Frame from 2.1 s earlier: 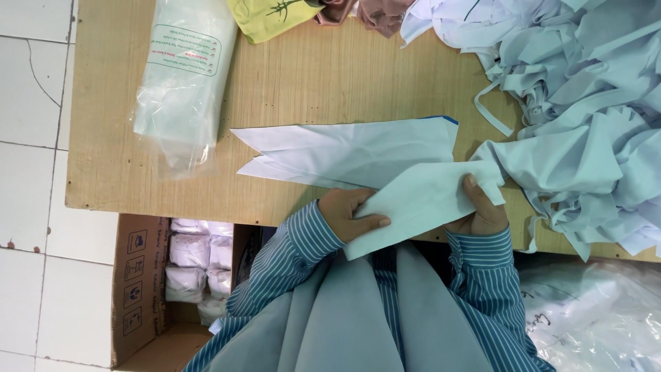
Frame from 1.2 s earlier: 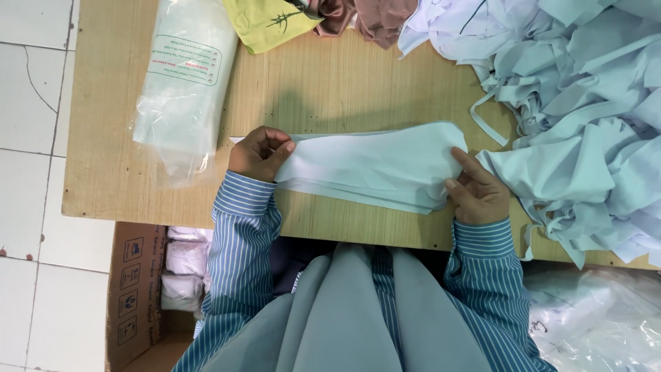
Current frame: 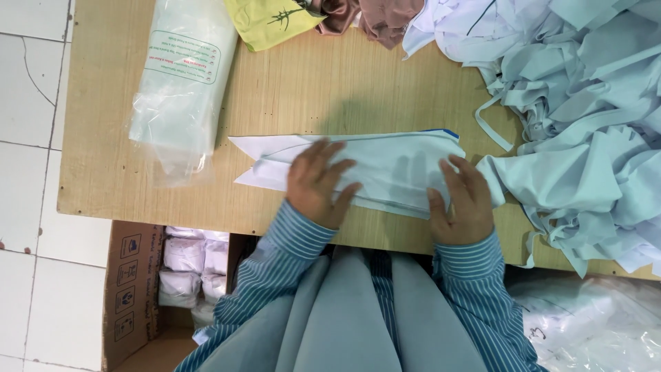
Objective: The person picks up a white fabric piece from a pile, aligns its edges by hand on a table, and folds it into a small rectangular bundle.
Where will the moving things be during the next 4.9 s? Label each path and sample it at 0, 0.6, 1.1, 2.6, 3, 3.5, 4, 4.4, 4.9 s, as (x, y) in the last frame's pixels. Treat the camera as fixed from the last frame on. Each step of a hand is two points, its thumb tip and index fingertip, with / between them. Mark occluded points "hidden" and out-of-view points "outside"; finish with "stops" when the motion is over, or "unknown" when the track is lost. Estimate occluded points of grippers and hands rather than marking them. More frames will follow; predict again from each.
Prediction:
white curved fabric panel: (558, 178) (558, 178) (558, 178) (558, 178) (583, 174) (594, 178) (594, 185) (573, 213) (586, 228)
left hand: (359, 179)/(353, 162) (410, 208)/(400, 160) (410, 205)/(400, 160) (436, 192)/(427, 160) (570, 209)/(565, 187) (582, 197)/(573, 186) (595, 194)/(584, 201) (605, 221)/(566, 188) (589, 219)/(595, 204)
right hand: (432, 184)/(444, 159) (411, 190)/(419, 161) (418, 185)/(430, 153) (491, 214)/(495, 195) (606, 240)/(601, 226) (598, 234)/(601, 220) (575, 221)/(596, 205) (577, 232)/(587, 210) (585, 231)/(624, 226)

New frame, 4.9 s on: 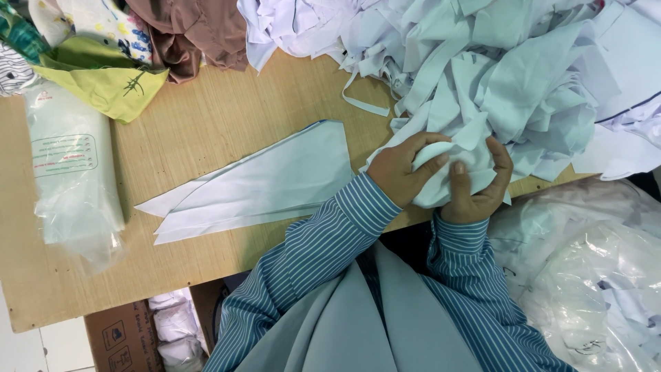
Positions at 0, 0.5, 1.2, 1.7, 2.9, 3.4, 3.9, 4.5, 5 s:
white curved fabric panel: (454, 160) (453, 164) (366, 187) (295, 198) (252, 178) (257, 177) stops
left hand: (444, 152)/(451, 135) (398, 168)/(406, 151) (260, 202)/(265, 199) (188, 208)/(204, 212) (176, 191)/(149, 185) (280, 198)/(254, 159) (229, 191)/(193, 169) (255, 177)/(228, 160) (456, 149)/(450, 130)
right hand: (457, 163)/(490, 143) (485, 170)/(487, 169) (433, 179)/(445, 160) (358, 188)/(358, 156) (321, 164)/(314, 149) (301, 184)/(302, 144) (304, 186)/(305, 145) (337, 181)/(328, 165) (473, 169)/(462, 160)

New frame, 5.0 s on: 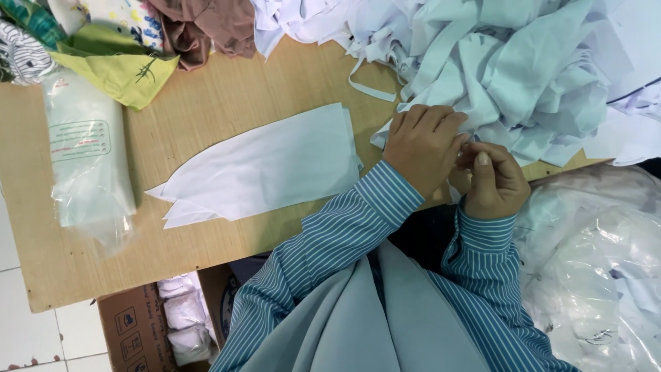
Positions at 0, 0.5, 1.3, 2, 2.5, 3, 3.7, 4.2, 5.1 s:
white fabric piece with dark edge: (449, 119) (448, 124) (454, 133) (482, 145) (476, 139) (481, 129) (500, 155) (523, 165) (357, 170)
left hand: (467, 133)/(461, 114) (459, 113)/(456, 110) (429, 101)/(440, 116) (461, 121)/(457, 132) (432, 103)/(439, 113) (477, 141)/(453, 86) (475, 140)/(470, 101) (451, 178)/(449, 173) (250, 206)/(246, 214)
right hand: (484, 153)/(473, 145) (488, 148)/(476, 142) (444, 154)/(485, 125) (546, 134)/(509, 102) (498, 150)/(522, 134) (498, 146)/(497, 133) (541, 163)/(530, 144) (593, 164)/(581, 124) (434, 140)/(445, 169)

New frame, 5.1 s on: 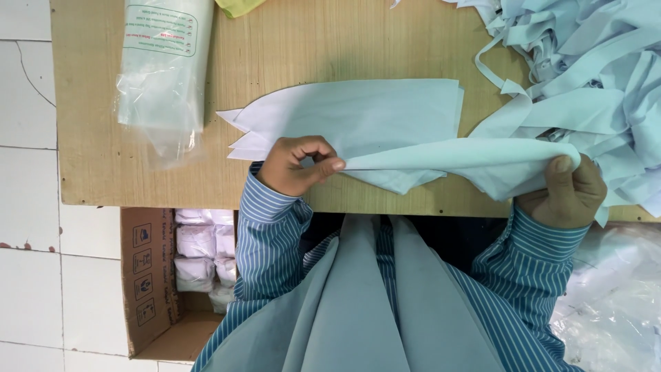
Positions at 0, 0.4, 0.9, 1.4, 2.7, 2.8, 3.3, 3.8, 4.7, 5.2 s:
white fabric piece with dark edge: (470, 160) (451, 138) (405, 133) (402, 128) (381, 115) (380, 114) (374, 115) (378, 116) (384, 125) (381, 122)
left hand: (343, 163)/(333, 170) (262, 118)/(261, 106) (204, 105)/(203, 97) (278, 112)/(260, 101) (266, 128)/(271, 124) (242, 125)/(252, 119) (171, 129)/(152, 122) (226, 111)/(222, 87) (306, 132)/(295, 120) (288, 115)/(281, 112)
right hand: (562, 154)/(551, 186) (562, 141)/(543, 155) (471, 142)/(502, 106) (451, 141)/(455, 115) (399, 157)/(410, 117) (399, 156)/(409, 116) (399, 156)/(409, 114) (400, 157)/(409, 116) (413, 154)/(431, 140) (433, 148)/(443, 142)

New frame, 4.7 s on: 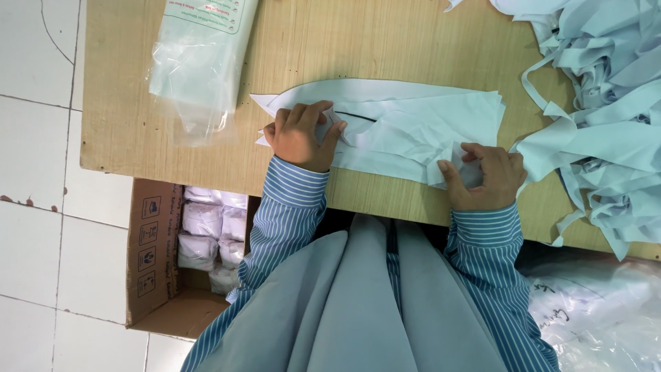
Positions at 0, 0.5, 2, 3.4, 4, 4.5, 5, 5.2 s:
white fabric piece with dark edge: (418, 126) (415, 122) (427, 116) stops
long white fabric strip: hidden hidden hidden (660, 142) (636, 165) (636, 172) (584, 171) (571, 176)
left hand: (338, 122)/(329, 109) (321, 103)/(315, 98) (390, 156)/(383, 111) (646, 130)/(622, 145) (637, 164)/(613, 165) (637, 156)/(596, 173) outside (641, 135)/(607, 145)
right hand: (446, 159)/(466, 148) (467, 156)/(478, 151) (413, 173)/(428, 129) (640, 204)/(625, 187) (623, 198)/(618, 198) (590, 206)/(602, 217) (553, 213)/(578, 206) (568, 216)/(585, 210)

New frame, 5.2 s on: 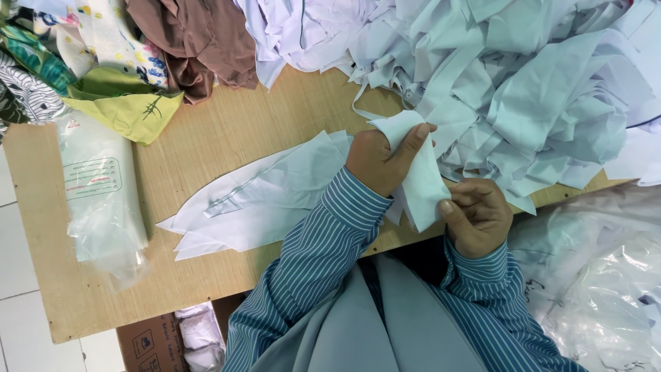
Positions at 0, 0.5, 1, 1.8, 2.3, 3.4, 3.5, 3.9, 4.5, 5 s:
long white fabric strip: (418, 170) (444, 194) (417, 173) (287, 217) (291, 200) (350, 187) (354, 186) (376, 177) (285, 199) (288, 200)
left hand: (420, 127)/(424, 135) (462, 163)/(483, 165) (396, 120)/(408, 140) (176, 216)/(176, 211) (202, 219)/(193, 217) (351, 225)/(335, 188) (352, 224)/(334, 187) (367, 229)/(343, 185) (294, 204)/(312, 183) (370, 226)/(351, 192)
right hand: (449, 200)/(459, 188) (475, 208)/(483, 201) (467, 201)/(472, 189) (393, 196)/(397, 183) (373, 166)/(381, 151) (416, 161)/(429, 158) (422, 152)/(440, 151) (446, 130)/(462, 130) (220, 275)/(211, 222) (337, 184)/(331, 180)

